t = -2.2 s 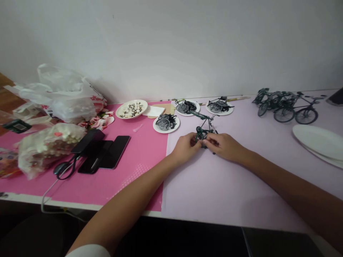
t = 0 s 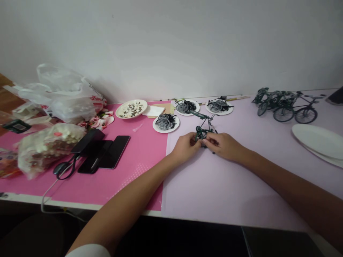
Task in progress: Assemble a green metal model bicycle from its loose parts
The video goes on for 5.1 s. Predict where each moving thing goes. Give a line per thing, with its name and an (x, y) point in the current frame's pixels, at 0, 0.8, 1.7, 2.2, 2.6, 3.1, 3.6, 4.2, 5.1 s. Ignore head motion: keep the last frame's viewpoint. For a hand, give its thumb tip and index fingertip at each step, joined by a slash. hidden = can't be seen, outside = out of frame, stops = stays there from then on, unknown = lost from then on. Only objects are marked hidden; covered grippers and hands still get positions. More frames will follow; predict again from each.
green model bicycle: (204, 126) (204, 126) (204, 126) (207, 125) (206, 123) (208, 122) (206, 123) (205, 123) (198, 121)
left hand: (201, 141)/(200, 143) (201, 141)/(200, 143) (203, 141)/(201, 141) (204, 143)/(204, 141) (204, 142)/(203, 141) (206, 143)/(203, 141) (207, 145)/(201, 142) (208, 145)/(200, 142) (205, 139)/(197, 138)
right hand: (204, 142)/(212, 146) (204, 142)/(212, 146) (205, 141)/(209, 144) (206, 139)/(214, 145) (207, 141)/(210, 144) (208, 139)/(216, 147) (208, 138)/(217, 147) (209, 139)/(217, 148) (207, 134)/(212, 120)

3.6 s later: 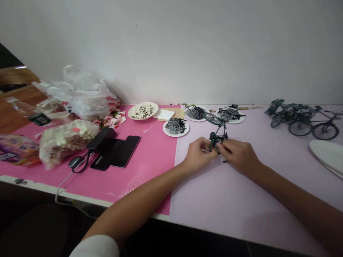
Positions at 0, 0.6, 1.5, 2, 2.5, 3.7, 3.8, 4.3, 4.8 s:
green model bicycle: (218, 131) (217, 131) (209, 128) (208, 127) (208, 127) (207, 128) (207, 128) (206, 126) (204, 128)
left hand: (218, 153)/(212, 149) (218, 152)/(211, 149) (215, 147)/(208, 144) (219, 145)/(211, 146) (218, 142)/(214, 143) (215, 139)/(213, 140) (216, 140)/(213, 141) (214, 140)/(214, 140) (211, 141)/(211, 141)
right hand: (219, 146)/(228, 155) (220, 147)/(228, 156) (219, 141)/(224, 128) (217, 144)/(223, 132) (217, 143)/(224, 133) (219, 144)/(226, 132) (220, 144)/(227, 133) (220, 143)/(229, 135) (220, 143)/(228, 137)

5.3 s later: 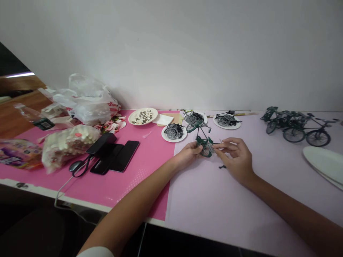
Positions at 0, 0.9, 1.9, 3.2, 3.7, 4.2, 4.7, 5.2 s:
green model bicycle: (200, 134) (198, 136) (199, 135) (192, 134) (198, 135) stops
left hand: (207, 147)/(207, 147) (211, 152)/(208, 144) (211, 152)/(208, 145) (206, 144)/(205, 145) (208, 146)/(208, 145) (208, 147)/(208, 142) (208, 148)/(206, 141) (207, 150)/(204, 138)
right hand: (214, 149)/(223, 143) (212, 152)/(221, 145) (212, 152)/(225, 143) (213, 148)/(215, 141) (214, 148)/(212, 150) (212, 151)/(208, 151) (212, 152)/(207, 152) (211, 153)/(206, 152)

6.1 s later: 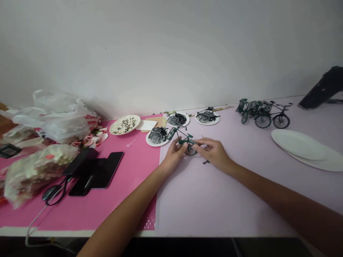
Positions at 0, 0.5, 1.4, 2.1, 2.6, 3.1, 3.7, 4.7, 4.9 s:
green model bicycle: (181, 138) (180, 134) (182, 133) (172, 134) (173, 134) (173, 134) (174, 135) (175, 134) (178, 133)
left hand: (188, 143)/(184, 137) (190, 144)/(192, 145) (191, 146)/(190, 149) (183, 139)/(180, 148) (183, 140)/(182, 147) (183, 140)/(182, 148) (183, 140)/(182, 148) (185, 140)/(182, 151) (186, 141)/(185, 150)
right hand: (194, 146)/(192, 144) (194, 144)/(193, 141) (195, 145)/(195, 142) (203, 141)/(201, 142) (202, 144)/(203, 149) (200, 148)/(202, 149) (203, 142)/(198, 144) (194, 147)/(195, 148) (194, 149)/(194, 150)

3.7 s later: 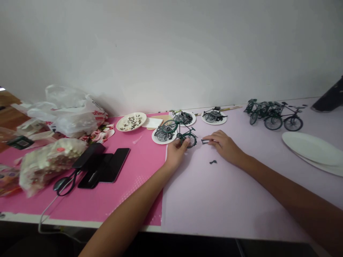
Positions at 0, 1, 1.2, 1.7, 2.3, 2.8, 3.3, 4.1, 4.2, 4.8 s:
green model bicycle: (180, 133) (182, 133) (184, 132) (184, 132) (190, 131) (194, 134) (196, 134) (182, 134) (182, 134) (185, 133)
thin silver wire stay: (205, 145) (200, 146) (198, 146) (198, 146) hidden hidden hidden (200, 144) (200, 144) (198, 147)
left hand: (190, 138)/(188, 147) (192, 139)/(188, 149) (194, 139)/(191, 149) (194, 139)/(192, 149) (197, 143)/(193, 152) (198, 146)/(193, 154) (197, 148)/(196, 152) (193, 139)/(191, 147) stops
right hand: (210, 142)/(204, 143) (201, 146)/(201, 147) (200, 148)/(200, 149) (201, 147)/(201, 147) (207, 146)/(206, 147) (203, 154)/(200, 153) (203, 153)/(197, 151) (204, 147)/(203, 146) (203, 147)/(202, 147) (201, 147)/(201, 148)

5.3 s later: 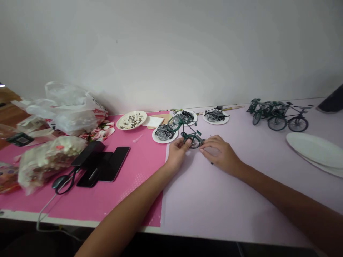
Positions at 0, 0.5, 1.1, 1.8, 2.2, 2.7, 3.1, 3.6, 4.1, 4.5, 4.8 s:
green model bicycle: (185, 131) (185, 133) (185, 134) (185, 135) (182, 134) (182, 134) (183, 135) (184, 134) (184, 134) (179, 133) (178, 133)
thin silver wire stay: (198, 147) (199, 147) (199, 146) (200, 145) (202, 141) (203, 140) (204, 140) (204, 141) (204, 141) (201, 146) (198, 147)
left hand: (194, 139)/(191, 142) (192, 139)/(188, 136) (193, 141)/(187, 138) (195, 143)/(192, 140) (193, 140)/(188, 139) (194, 139)/(189, 137) (194, 140)/(189, 139) (194, 140)/(189, 139) (194, 140)/(189, 139) (190, 137)/(184, 138) (189, 137)/(183, 138)
right hand: (201, 150)/(200, 151) (202, 149)/(202, 151) (202, 149)/(203, 150) (204, 146)/(204, 148) (205, 143)/(205, 144) (207, 140)/(207, 142) (207, 140)/(208, 142) (207, 140)/(208, 143) (207, 140)/(208, 142) (205, 145)/(207, 147) (205, 145)/(203, 142)

